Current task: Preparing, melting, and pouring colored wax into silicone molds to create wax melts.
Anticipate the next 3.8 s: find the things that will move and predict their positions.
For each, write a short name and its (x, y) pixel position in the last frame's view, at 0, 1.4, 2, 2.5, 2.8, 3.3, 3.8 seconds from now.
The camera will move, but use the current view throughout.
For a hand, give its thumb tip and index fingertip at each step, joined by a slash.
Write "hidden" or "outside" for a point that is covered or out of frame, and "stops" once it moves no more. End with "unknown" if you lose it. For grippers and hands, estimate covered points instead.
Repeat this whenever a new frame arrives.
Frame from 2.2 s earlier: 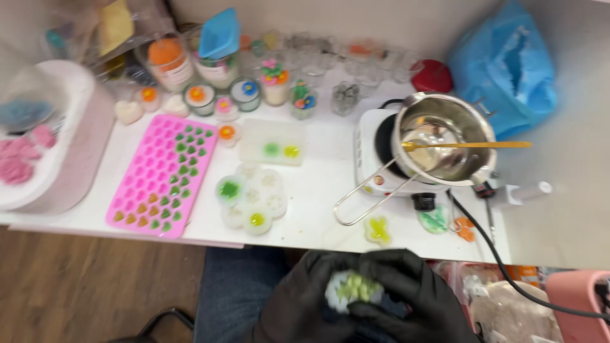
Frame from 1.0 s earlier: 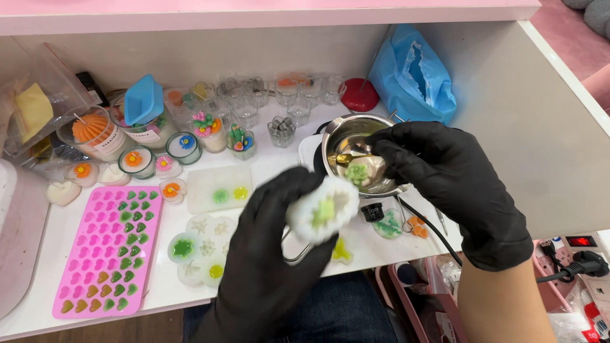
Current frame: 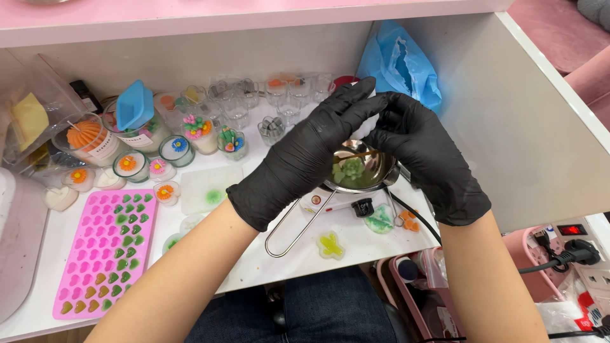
white round silicone mold: (367, 116) (339, 110) (264, 179) (285, 177) (281, 171) stops
green wax succulent piece: (353, 169) (353, 169) (353, 169) (353, 169) (353, 169) (346, 151) (331, 151)
steel melting pot with wire handle: (357, 162) (357, 162) (357, 162) (357, 162) (357, 162) (346, 139) (340, 149)
long gold spoon: (357, 155) (357, 155) (357, 155) (357, 155) (357, 155) (363, 138) (356, 146)
left hand: (352, 150)/(385, 95) (342, 131)/(336, 77) (260, 170)/(254, 154) (275, 167)/(276, 148) (296, 198)/(294, 173) (311, 210)/(304, 182) (309, 226)/(307, 207)
right hand: (371, 138)/(368, 103) (359, 117)/(382, 69) (456, 168)/(452, 157) unknown

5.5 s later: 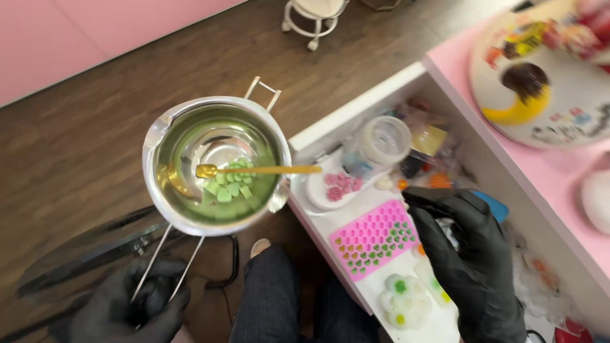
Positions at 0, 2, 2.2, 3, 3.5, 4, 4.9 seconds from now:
green wax succulent piece: (238, 172) (140, 146) (29, 144) outside outside outside outside
steel melting pot with wire handle: (217, 166) (149, 145) (60, 148) outside outside outside outside
long gold spoon: (259, 171) (146, 129) (47, 127) outside outside outside outside
left hand: (177, 299)/(169, 268) (177, 248)/(167, 235) (124, 255)/(109, 244) outside outside outside outside

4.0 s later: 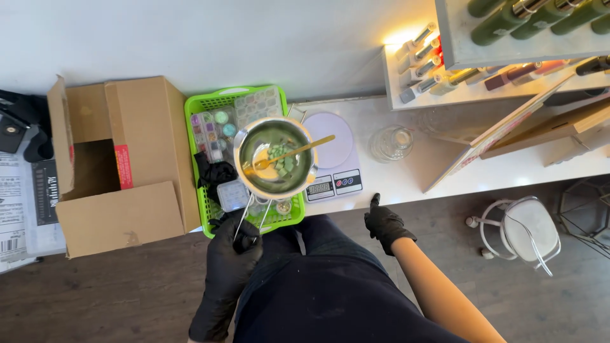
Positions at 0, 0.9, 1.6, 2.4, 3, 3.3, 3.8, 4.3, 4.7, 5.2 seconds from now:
green wax succulent piece: (277, 153) (297, 168) (324, 161) (324, 161) (324, 161) (324, 161) (324, 161) (339, 178) (320, 233) outside
steel melting pot with wire handle: (275, 158) (311, 161) (330, 153) (327, 152) (327, 152) (327, 152) (326, 169) (336, 177) (335, 225) outside
long gold spoon: (294, 152) (317, 164) (335, 154) (335, 154) (335, 154) (335, 154) (335, 154) (347, 171) (340, 215) outside
left hand: (260, 242)/(252, 234) (302, 222)/(300, 213) (318, 207)/(305, 193) (282, 209)/(276, 200) (273, 209)/(267, 201) (273, 211)/(268, 204) (309, 218)/(291, 193) (313, 230)/(303, 218) (323, 282)/(317, 272) outside
right hand: (368, 210)/(377, 204) (370, 214)/(378, 205) (371, 216)/(385, 198) (370, 216)/(387, 197) (365, 211)/(373, 210) (360, 210)/(370, 199) (344, 227)/(330, 199) (388, 202)/(376, 194) (374, 181)/(372, 160) outside/(480, 340)

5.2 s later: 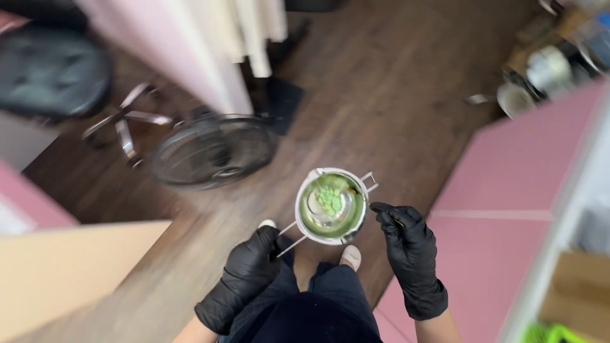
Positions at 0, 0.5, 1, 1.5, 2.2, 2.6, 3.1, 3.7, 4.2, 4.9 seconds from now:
green wax succulent piece: (327, 197) outside outside outside outside outside outside stops
steel melting pot with wire handle: (331, 206) outside outside outside outside outside outside stops
long gold spoon: (383, 214) outside outside outside outside outside stops
black swivel chair: (52, 71) (52, 71) (52, 71) (52, 71) (52, 71) (52, 71) (52, 71) (52, 71) outside outside
left hand: (275, 259)/(280, 245) outside outside outside outside outside outside outside outside outside
right hand: (385, 225)/(383, 216) outside outside outside outside outside outside outside outside outside

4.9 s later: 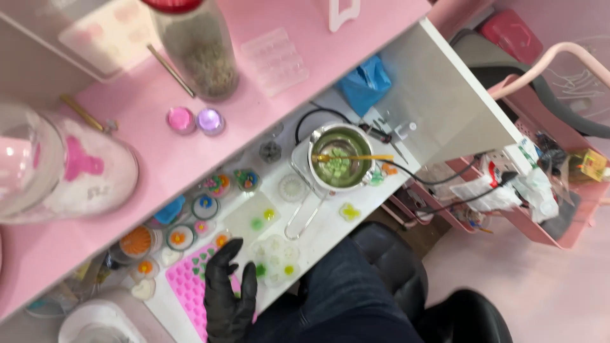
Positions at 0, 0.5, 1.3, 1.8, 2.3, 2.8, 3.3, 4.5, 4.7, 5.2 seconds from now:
small cactus mold with yellow wax: (350, 212) (350, 212) (350, 212) (343, 221) (342, 223) (341, 226) (340, 227) (321, 253) (307, 268) (269, 313)

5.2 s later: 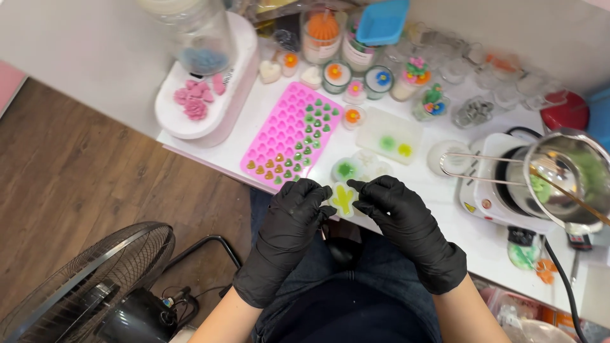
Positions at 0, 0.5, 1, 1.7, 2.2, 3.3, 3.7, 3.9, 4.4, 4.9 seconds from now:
small cactus mold with yellow wax: (343, 199) (290, 185) (246, 178) (242, 173) (244, 171) (245, 162) (249, 156) (251, 154) stops
left hand: (326, 214)/(329, 191) (274, 200)/(273, 178) (228, 193)/(226, 172) (223, 184)/(220, 165) (223, 181)/(222, 162) (228, 175)/(224, 159) (230, 166)/(224, 156) (229, 166)/(223, 156) (231, 168)/(226, 160) (318, 223)/(316, 209)
right hand: (359, 210)/(351, 183) (306, 193)/(293, 172) (262, 184)/(251, 168) (256, 182)/(250, 163) (256, 183)/(257, 165) (240, 179)/(241, 147) (243, 173)/(247, 139) (245, 170)/(249, 136) (247, 169)/(251, 133) (348, 245)/(354, 224)

